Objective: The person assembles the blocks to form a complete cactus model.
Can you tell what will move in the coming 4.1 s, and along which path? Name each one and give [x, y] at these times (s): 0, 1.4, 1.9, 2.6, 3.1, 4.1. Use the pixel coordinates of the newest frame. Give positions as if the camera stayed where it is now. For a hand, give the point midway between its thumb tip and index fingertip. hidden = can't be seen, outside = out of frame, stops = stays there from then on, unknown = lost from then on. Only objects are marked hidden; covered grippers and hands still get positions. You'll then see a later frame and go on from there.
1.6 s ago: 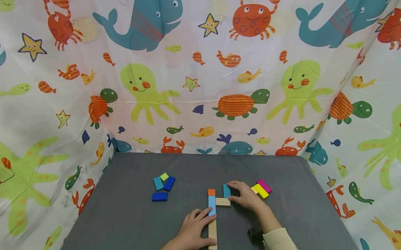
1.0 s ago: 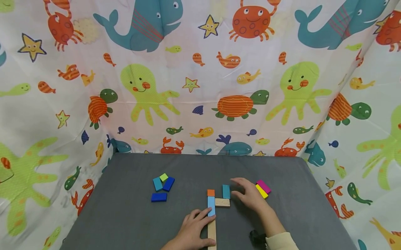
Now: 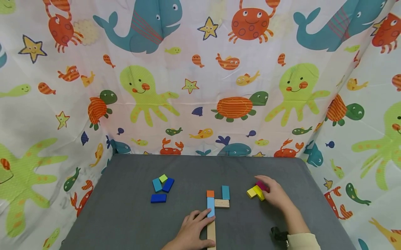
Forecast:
magenta rectangular block: [262, 186] [265, 186] [263, 181] [248, 179] [240, 181] [230, 181]
right hand: [258, 183] [264, 185] [262, 180] [248, 179] [239, 179] [230, 179]

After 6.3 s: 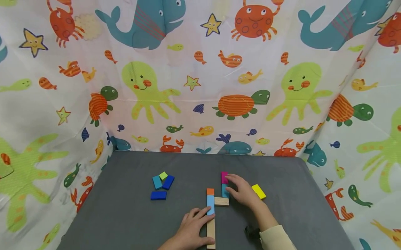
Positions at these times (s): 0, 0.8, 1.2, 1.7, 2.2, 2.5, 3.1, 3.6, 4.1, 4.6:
dark blue rectangular block: [159, 195] [159, 195] [159, 195] [159, 195] [159, 195] [159, 195] [160, 195] [160, 195] [168, 195] [173, 194]
left hand: [218, 224] [218, 224] [215, 220] [179, 197] [152, 192] [155, 194] [161, 194] [161, 195] [169, 193] [176, 192]
right hand: [227, 181] [225, 191] stops

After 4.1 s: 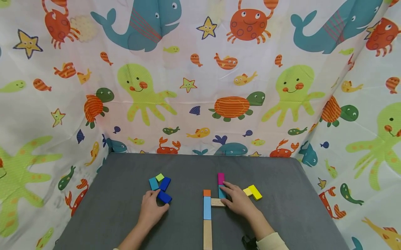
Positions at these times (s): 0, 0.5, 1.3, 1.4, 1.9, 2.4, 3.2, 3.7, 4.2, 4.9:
dark blue rectangular block: [164, 197] [170, 196] [185, 190] [187, 189] [195, 182] [204, 180] [207, 182] stops
left hand: [166, 196] [172, 194] [187, 189] [189, 188] [197, 180] [205, 179] [208, 180] [208, 179] [206, 182] [213, 198]

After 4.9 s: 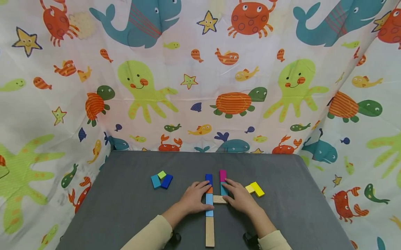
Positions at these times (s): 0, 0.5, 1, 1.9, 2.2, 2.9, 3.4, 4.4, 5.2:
yellow rectangular block: [258, 190] [258, 190] [258, 190] [258, 190] [257, 189] [258, 189] [251, 180] [231, 172] [219, 169]

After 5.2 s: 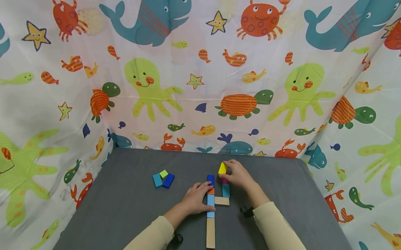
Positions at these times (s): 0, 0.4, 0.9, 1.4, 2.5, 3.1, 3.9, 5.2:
yellow rectangular block: [222, 169] [217, 168] [212, 166] [209, 164] [209, 167] [210, 169] stops
right hand: [223, 168] [218, 168] [213, 165] [209, 163] [209, 166] [210, 168] [212, 162] [230, 175]

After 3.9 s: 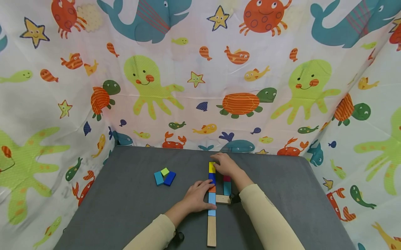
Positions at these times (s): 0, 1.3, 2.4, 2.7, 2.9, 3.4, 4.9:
small yellow cube: hidden hidden [252, 192] [252, 192] [252, 192] [248, 188] [228, 166]
right hand: [214, 160] [232, 173] [249, 188] [251, 192] [251, 191] [248, 188] [228, 166]

